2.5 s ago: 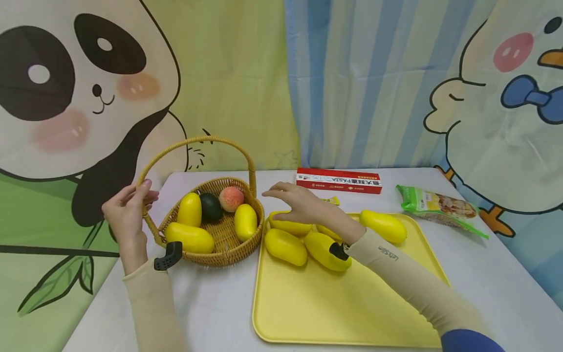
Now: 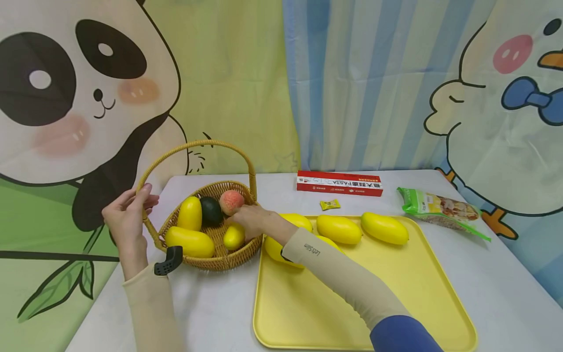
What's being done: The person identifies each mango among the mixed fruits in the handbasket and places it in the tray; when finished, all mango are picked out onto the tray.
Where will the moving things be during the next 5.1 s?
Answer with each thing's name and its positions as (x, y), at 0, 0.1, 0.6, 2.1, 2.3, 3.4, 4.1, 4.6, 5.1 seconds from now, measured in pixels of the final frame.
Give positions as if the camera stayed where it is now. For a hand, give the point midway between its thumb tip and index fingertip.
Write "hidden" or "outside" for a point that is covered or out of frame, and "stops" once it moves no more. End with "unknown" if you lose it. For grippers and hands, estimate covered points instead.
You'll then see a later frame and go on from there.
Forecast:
yellow mango: (235, 236) (234, 238) (233, 239) (287, 215) (308, 215) (362, 242) (363, 248) (359, 248) (359, 250)
right hand: (231, 235) (231, 235) (231, 237) (283, 216) (305, 217) (359, 243) (361, 251) (356, 252) (353, 249)

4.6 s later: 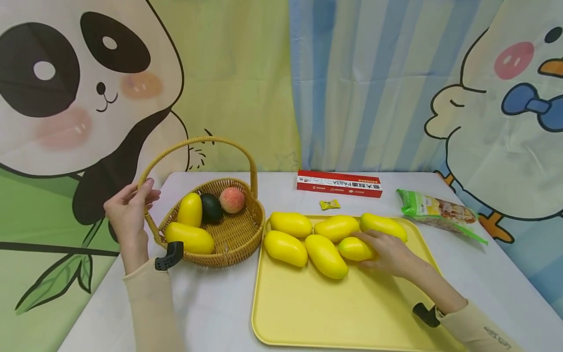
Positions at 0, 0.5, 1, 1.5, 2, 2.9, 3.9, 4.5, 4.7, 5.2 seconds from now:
yellow mango: (189, 238) (189, 238) (189, 238) (189, 238) (189, 238) (188, 237) (185, 237) (188, 238) (192, 238) (200, 234)
right hand: (354, 252) (352, 249) (316, 235) (243, 229) (201, 232) (191, 240) (185, 240) (189, 240) (192, 240) (200, 236)

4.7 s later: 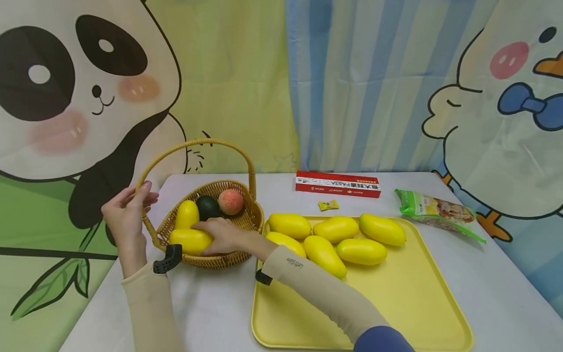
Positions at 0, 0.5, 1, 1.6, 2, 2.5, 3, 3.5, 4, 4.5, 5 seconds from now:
yellow mango: (191, 241) (199, 237) (206, 233) (220, 231) (225, 231) (236, 244) (256, 253) (265, 262) (269, 270) stops
right hand: (191, 242) (199, 238) (205, 235) (218, 232) (224, 232) (234, 244) (254, 253) (263, 263) (267, 271) stops

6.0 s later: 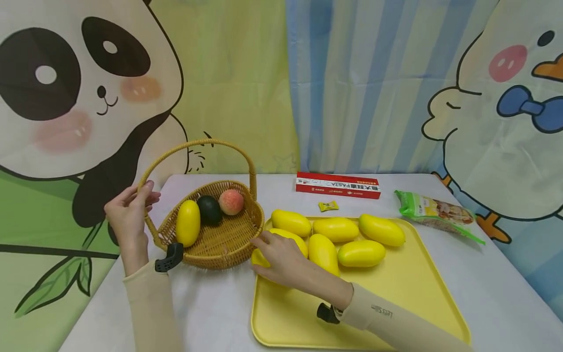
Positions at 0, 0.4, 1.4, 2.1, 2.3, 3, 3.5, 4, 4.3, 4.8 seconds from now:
yellow mango: (188, 223) (188, 223) (188, 223) (186, 224) (186, 225) (185, 234) (188, 241) (192, 244) stops
right hand: (248, 256) (216, 243) (194, 214) (184, 219) (185, 222) (181, 237) (183, 242) (187, 246) (194, 246) (196, 247)

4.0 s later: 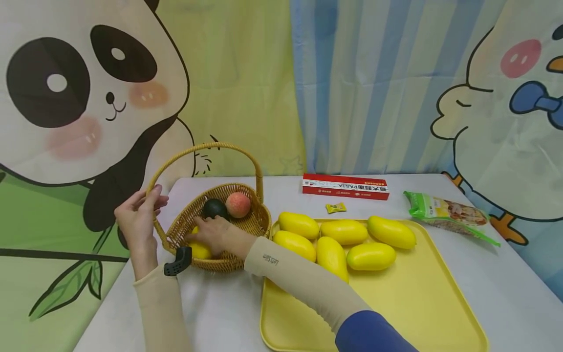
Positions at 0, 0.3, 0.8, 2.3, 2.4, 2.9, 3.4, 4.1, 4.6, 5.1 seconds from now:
yellow mango: (200, 247) (205, 248) (203, 246) (230, 227) (234, 228) (248, 233) (260, 233) (284, 235) (304, 241) (326, 256)
right hand: (194, 249) (201, 249) (203, 250) (225, 230) (229, 230) (241, 236) (254, 236) (276, 238) (296, 244) (318, 256)

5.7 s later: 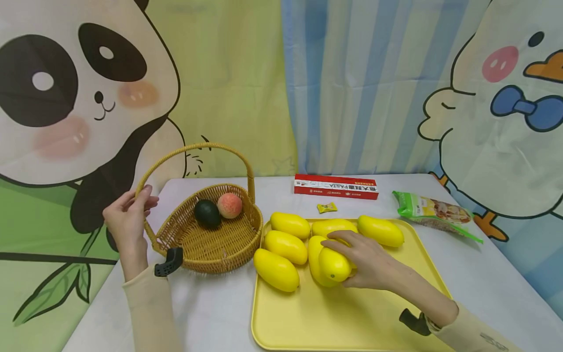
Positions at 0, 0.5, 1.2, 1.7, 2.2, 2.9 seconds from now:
yellow mango: (335, 263) (355, 266) (356, 270) (354, 270) (354, 271) (354, 277)
right hand: (330, 265) (350, 267) (354, 273) (348, 271) (348, 274) unknown

